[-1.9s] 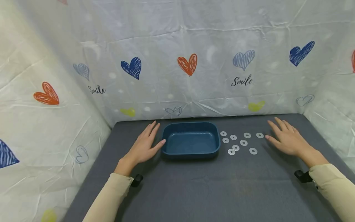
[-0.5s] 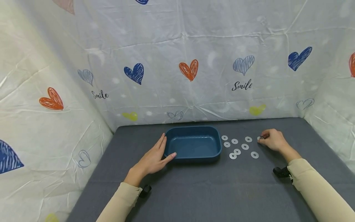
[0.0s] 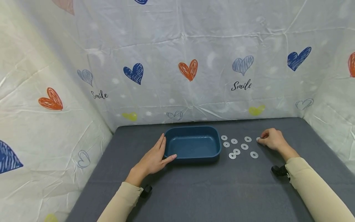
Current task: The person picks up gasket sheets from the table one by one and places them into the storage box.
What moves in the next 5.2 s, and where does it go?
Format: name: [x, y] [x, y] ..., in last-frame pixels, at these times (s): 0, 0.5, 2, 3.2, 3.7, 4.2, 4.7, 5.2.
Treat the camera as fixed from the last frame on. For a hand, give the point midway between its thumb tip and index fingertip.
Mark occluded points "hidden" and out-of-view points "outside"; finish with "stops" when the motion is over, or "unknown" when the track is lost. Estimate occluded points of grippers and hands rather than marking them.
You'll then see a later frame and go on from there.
small white ring gasket: [259, 139] [259, 140] [252, 137] [232, 136] [225, 136] [218, 138] [212, 138] [206, 139]
right hand: [246, 139] [246, 140] [239, 137] [219, 137] [213, 137] [206, 138] [199, 139] [194, 139]

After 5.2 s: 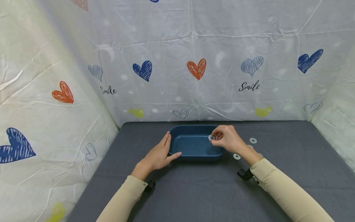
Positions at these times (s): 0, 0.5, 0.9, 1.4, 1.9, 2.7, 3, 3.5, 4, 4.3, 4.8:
small white ring gasket: [212, 138] [206, 138] [202, 140] [196, 140] [190, 141] [183, 142] [181, 143] [179, 148] stops
right hand: [199, 138] [193, 138] [189, 139] [183, 140] [178, 141] [171, 142] [169, 143] [167, 148] [167, 149] [168, 150] [173, 146]

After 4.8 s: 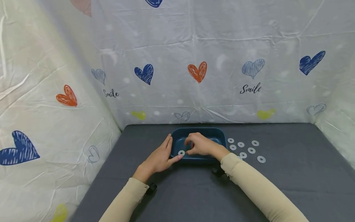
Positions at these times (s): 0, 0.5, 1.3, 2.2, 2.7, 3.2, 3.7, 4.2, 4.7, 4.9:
right hand: [175, 148] [182, 148] [199, 150] [223, 152] [234, 154] [241, 154] [245, 155] stops

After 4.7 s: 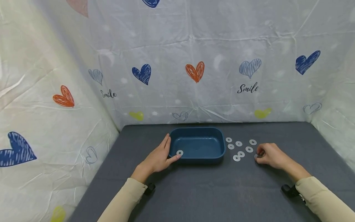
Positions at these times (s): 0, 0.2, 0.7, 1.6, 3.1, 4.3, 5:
small white ring gasket: [257, 157] [258, 157] [256, 154] [244, 144] [218, 141] [203, 140] [193, 139]
right hand: [243, 155] [244, 156] [242, 153] [230, 144] [204, 141] [191, 141] [181, 140]

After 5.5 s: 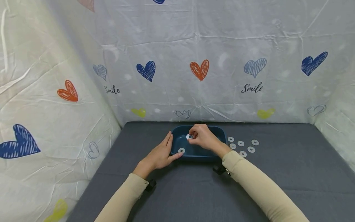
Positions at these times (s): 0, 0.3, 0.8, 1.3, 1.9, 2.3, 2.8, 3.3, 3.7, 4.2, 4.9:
small white ring gasket: [190, 137] [187, 136] [183, 137] [182, 143] stops
right hand: [177, 137] [175, 137] [171, 137] [170, 142] [170, 142] [174, 141] [182, 141] [192, 142] [207, 143] [223, 145] [239, 144]

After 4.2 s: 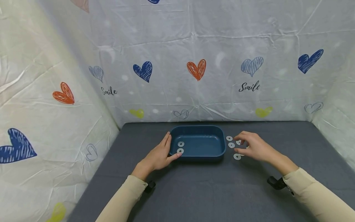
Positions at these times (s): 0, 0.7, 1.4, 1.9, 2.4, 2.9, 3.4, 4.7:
small white ring gasket: [253, 141] [253, 141] [253, 141] [251, 141] [252, 141] [252, 141] [252, 141] [236, 140]
right hand: [222, 144] [238, 143] [239, 139] [238, 140] [238, 140] [241, 142] [240, 142] [223, 140]

